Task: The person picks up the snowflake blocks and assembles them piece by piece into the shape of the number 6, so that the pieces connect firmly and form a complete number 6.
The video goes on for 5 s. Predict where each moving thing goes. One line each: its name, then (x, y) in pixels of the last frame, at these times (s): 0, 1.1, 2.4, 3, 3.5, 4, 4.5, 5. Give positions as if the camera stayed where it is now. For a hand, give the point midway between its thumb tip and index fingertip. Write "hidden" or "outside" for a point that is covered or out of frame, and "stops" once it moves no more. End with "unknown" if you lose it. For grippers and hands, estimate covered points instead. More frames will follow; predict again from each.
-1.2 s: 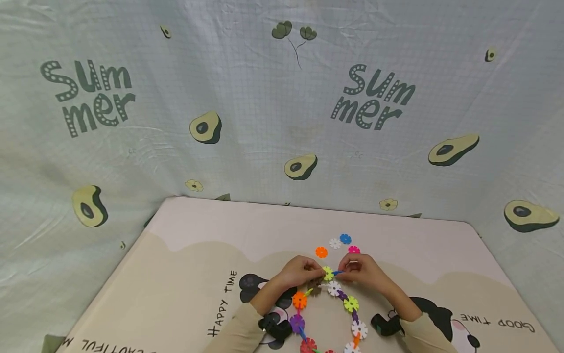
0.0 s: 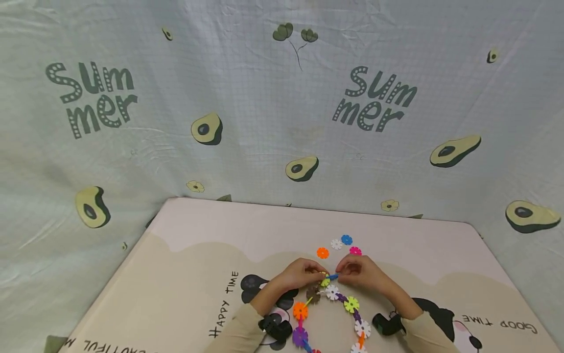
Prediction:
pink snowflake block: (355, 252) (355, 253) (349, 271) (341, 280) (340, 282) (338, 283) stops
right hand: (334, 276) (352, 254) (345, 267) (337, 273) (335, 275) stops

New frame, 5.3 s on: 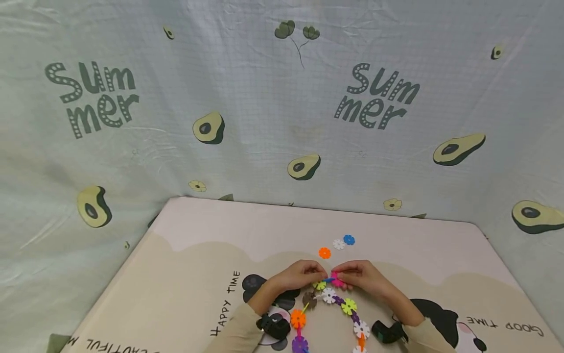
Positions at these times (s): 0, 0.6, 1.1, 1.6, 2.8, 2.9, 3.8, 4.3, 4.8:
blue snowflake block: (328, 280) (321, 285) stops
pink snowflake block: (337, 279) (329, 281) (328, 281) stops
orange snowflake block: (325, 253) (325, 253) (325, 253) (324, 257) (338, 275) (339, 279) stops
right hand: (333, 273) (323, 269) (324, 255) (323, 257) (337, 277) (337, 279) (335, 283) (333, 282) (330, 282)

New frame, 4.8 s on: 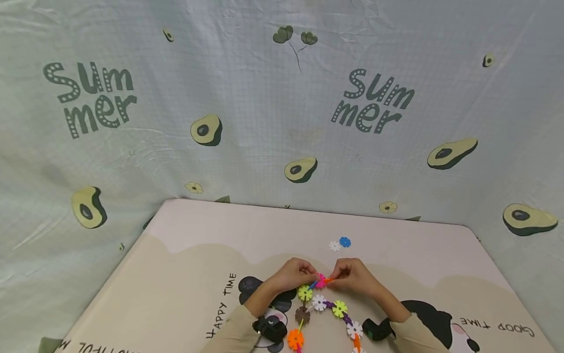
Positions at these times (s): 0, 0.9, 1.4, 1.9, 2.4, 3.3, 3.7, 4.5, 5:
white snowflake block: (334, 245) (334, 245) (334, 246) (335, 245) (334, 253) (338, 271) (337, 276) (333, 277) (331, 278)
right hand: (326, 284) (327, 271) (329, 248) (329, 247) (330, 254) (334, 266) (334, 272) (331, 274) (329, 273)

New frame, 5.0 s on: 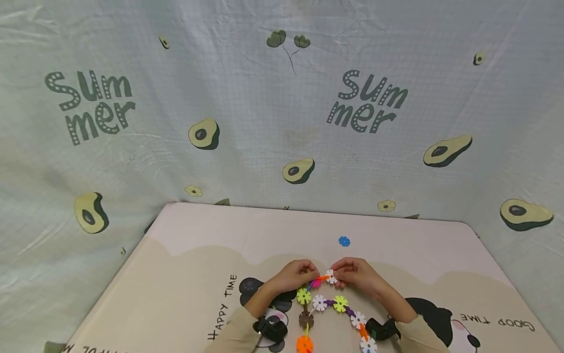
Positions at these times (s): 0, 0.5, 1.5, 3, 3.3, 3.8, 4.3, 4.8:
multicolored snowflake block chain: (320, 303) (316, 308) (314, 311) stops
blue snowflake block: (310, 287) (304, 295) (301, 299) stops
pink snowflake block: (316, 283) (309, 289) (305, 292) stops
orange snowflake block: (323, 278) (316, 282) (314, 285) stops
blue snowflake block: (344, 241) (344, 241) (345, 240) (342, 263) (339, 272) (334, 284) stops
right hand: (329, 273) (324, 274) (344, 241) (340, 263) (338, 271) (334, 284) (332, 286) (329, 287)

